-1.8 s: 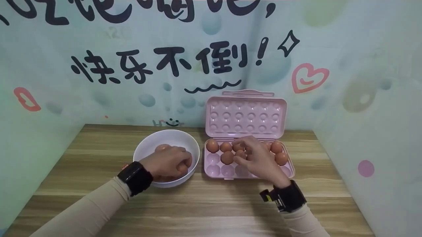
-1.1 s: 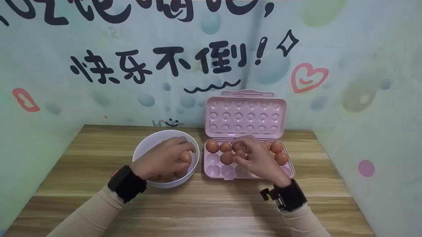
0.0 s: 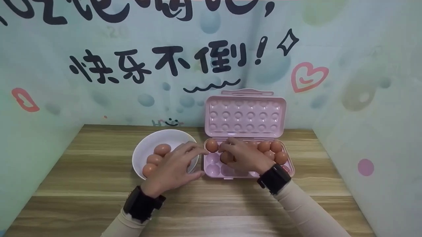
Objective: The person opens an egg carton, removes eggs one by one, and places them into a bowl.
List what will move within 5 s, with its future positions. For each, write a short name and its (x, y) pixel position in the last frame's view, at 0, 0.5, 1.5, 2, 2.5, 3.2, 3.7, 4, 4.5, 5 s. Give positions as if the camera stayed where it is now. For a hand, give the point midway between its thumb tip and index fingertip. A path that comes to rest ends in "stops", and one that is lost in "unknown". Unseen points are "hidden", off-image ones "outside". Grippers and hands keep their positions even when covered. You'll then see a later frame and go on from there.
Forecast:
brown egg: (226, 157) (225, 158) (224, 154) (221, 157) (215, 162) (191, 145) (177, 141) (173, 143) (174, 146) (175, 148)
left hand: (206, 158) (205, 159) (206, 152) (213, 153) (218, 158) (193, 142) (181, 136) (176, 139) (176, 143) (179, 141)
right hand: (221, 154) (225, 160) (221, 148) (221, 151) (218, 155) (235, 141) (238, 140) stops

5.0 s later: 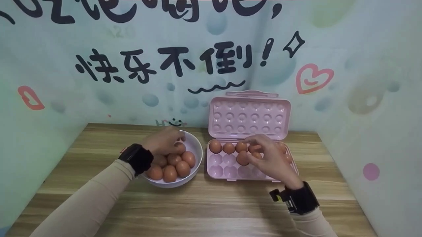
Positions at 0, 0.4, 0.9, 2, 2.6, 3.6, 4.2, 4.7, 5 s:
brown egg: (243, 159) (243, 159) (243, 159) (242, 159) (242, 150) (231, 159) (218, 156) (181, 144) (164, 145)
left hand: (183, 141) (189, 138) (200, 152) (207, 157) (208, 154) (227, 153) (219, 151) (184, 139) (167, 141)
right hand: (243, 145) (244, 149) (238, 156) (239, 157) (239, 147) (231, 152) (233, 150) (246, 143) (247, 144)

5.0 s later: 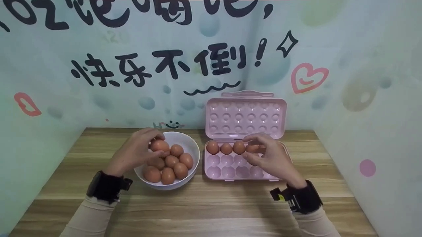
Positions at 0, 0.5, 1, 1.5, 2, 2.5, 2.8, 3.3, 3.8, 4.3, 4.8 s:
brown egg: (160, 147) (146, 157) (147, 161) (147, 163) stops
brown egg: (253, 159) (253, 159) (253, 159) (253, 159) (253, 159) (253, 159) (253, 159) (253, 159) (253, 158) (250, 152) (241, 152)
left hand: (163, 143) (149, 153) (148, 157) (150, 159) (167, 151) (193, 149) (209, 154) (217, 158) (217, 157) (217, 153) (222, 151)
right hand: (243, 144) (242, 145) (242, 145) (245, 145) (249, 144) (250, 152) (248, 155) (253, 159) (251, 156) (247, 147) (238, 147)

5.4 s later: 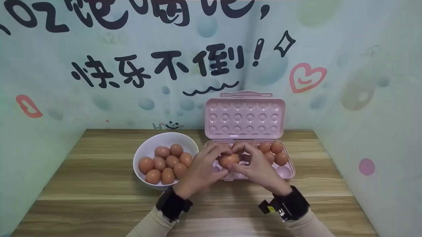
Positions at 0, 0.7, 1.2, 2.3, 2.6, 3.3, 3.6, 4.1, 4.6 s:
brown egg: (229, 160) (203, 149) (168, 147) (152, 153) stops
left hand: (229, 157) (205, 145) (171, 142) (153, 149) (155, 149) (179, 141) (193, 143) (214, 153) (220, 158)
right hand: (228, 155) (242, 145) (246, 144) (248, 145) (249, 145) (260, 146) (261, 152) (266, 159) (268, 159)

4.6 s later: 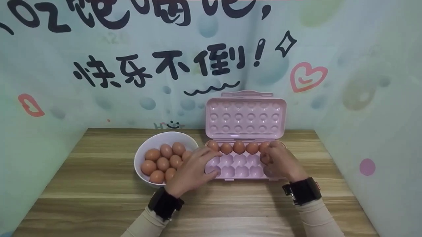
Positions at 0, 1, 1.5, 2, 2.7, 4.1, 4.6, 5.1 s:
brown egg: (266, 158) (244, 152) (235, 156) (230, 158) (181, 153) (174, 175) stops
left hand: (220, 157) (229, 152) (233, 153) (232, 154) (184, 150) (179, 168) (186, 158) (207, 158)
right hand: (268, 159) (242, 148) (236, 151) (234, 152) (254, 138) (274, 138) (274, 147) (275, 153)

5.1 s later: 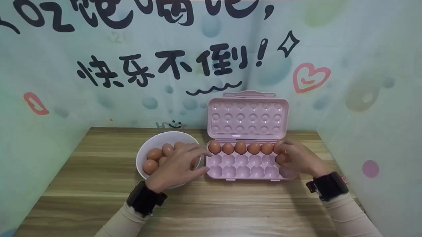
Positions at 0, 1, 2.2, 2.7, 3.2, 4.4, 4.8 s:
brown egg: (282, 159) (282, 157) (236, 153) (228, 160) (225, 162) (161, 161) (161, 163)
left hand: (208, 158) (219, 161) (220, 151) (225, 155) (226, 157) (164, 156) (164, 160)
right hand: (277, 154) (277, 152) (235, 149) (228, 155) (226, 156) (244, 142) (245, 142)

